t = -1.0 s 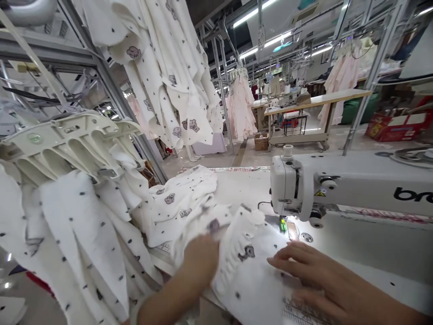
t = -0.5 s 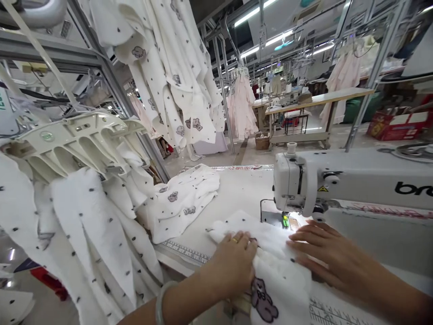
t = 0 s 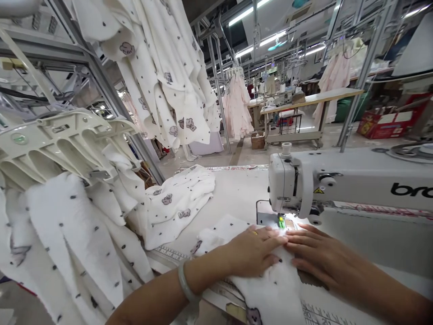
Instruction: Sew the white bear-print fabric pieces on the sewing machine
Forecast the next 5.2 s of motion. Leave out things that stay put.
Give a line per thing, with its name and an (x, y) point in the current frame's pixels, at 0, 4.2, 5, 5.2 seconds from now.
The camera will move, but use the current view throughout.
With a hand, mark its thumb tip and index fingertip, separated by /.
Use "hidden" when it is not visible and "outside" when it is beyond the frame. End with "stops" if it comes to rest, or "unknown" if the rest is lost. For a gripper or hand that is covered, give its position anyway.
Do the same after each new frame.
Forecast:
large white bear-print fabric panel: (78, 239) (171, 248) (191, 227) (198, 222)
left hand: (280, 259)/(286, 240) (280, 229)/(278, 220) (272, 229)/(269, 229) (279, 223)/(266, 226)
right hand: (293, 263)/(279, 246) (306, 271)/(279, 255) (300, 253)/(289, 252) (297, 258)/(289, 254)

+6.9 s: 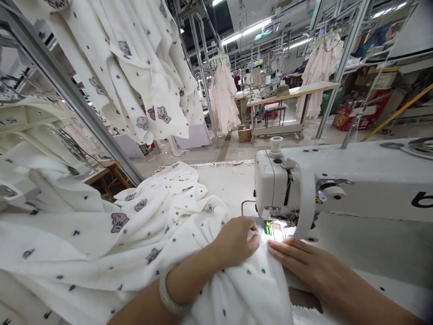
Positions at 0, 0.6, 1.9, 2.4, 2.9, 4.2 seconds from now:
large white bear-print fabric panel: (149, 251) (149, 250) (149, 261) (151, 264) (150, 258) (149, 255)
left hand: (257, 236)/(257, 239) (262, 238)/(260, 238) (255, 297)/(267, 286) (262, 291)/(279, 282) (261, 272)/(277, 255) (263, 271)/(267, 262)
right hand: (300, 266)/(268, 250) (285, 269)/(264, 254) outside outside unknown

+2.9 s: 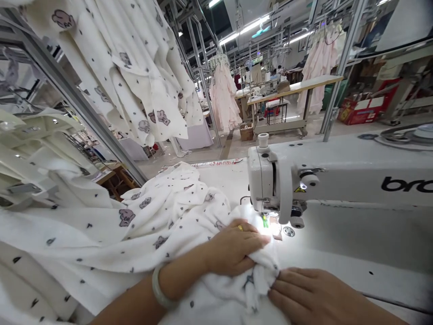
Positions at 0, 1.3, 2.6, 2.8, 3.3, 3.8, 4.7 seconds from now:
small white bear-print fabric piece: hidden (262, 313) (263, 303) (265, 302) (267, 299) (267, 302) (269, 298)
left hand: (257, 260)/(272, 245) (259, 259)/(262, 251) (256, 235)/(260, 236) (258, 240)/(264, 245) (261, 255)/(268, 245) (258, 229)/(258, 238) (259, 247)/(269, 242)

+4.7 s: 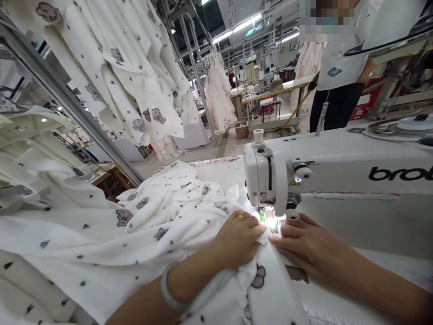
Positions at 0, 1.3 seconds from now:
small white bear-print fabric piece: (267, 289) (269, 274)
right hand: (277, 246)/(279, 256) (277, 240)/(263, 222)

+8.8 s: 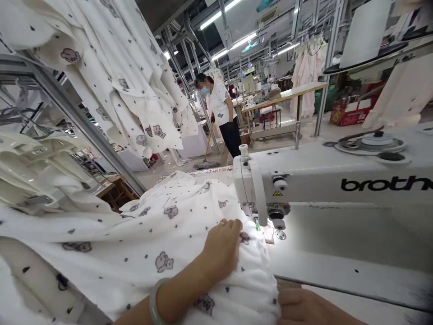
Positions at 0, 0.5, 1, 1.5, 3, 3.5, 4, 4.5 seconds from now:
small white bear-print fabric piece: hidden hidden hidden hidden (252, 300) (251, 303) (241, 296) (247, 300)
large white bear-print fabric panel: (159, 248) (160, 247) (160, 242) (159, 246) (158, 236) (155, 239) (155, 230) (156, 232)
left hand: (234, 236)/(241, 234) (247, 254)/(263, 244) (241, 230)/(249, 233) (236, 241)/(238, 243) (242, 238)/(250, 243) (260, 257)/(257, 245) (245, 235)/(238, 239) (262, 254)/(255, 241)

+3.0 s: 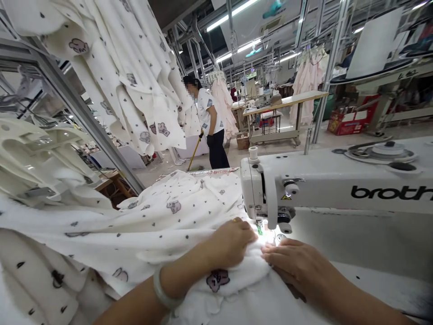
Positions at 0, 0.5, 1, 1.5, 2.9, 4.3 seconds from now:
small white bear-print fabric piece: (254, 302) (253, 306) (243, 298) (248, 303) (250, 312) (246, 302)
left hand: (244, 240)/(251, 245) (263, 260)/(260, 248) (248, 237)/(240, 241) (263, 257)/(257, 243) (259, 255)/(260, 261) (254, 252)/(259, 257)
right hand: (271, 253)/(262, 264) (276, 249)/(267, 251) (271, 251)/(266, 260) (277, 270)/(283, 281) (277, 268)/(285, 281) (275, 252)/(265, 253)

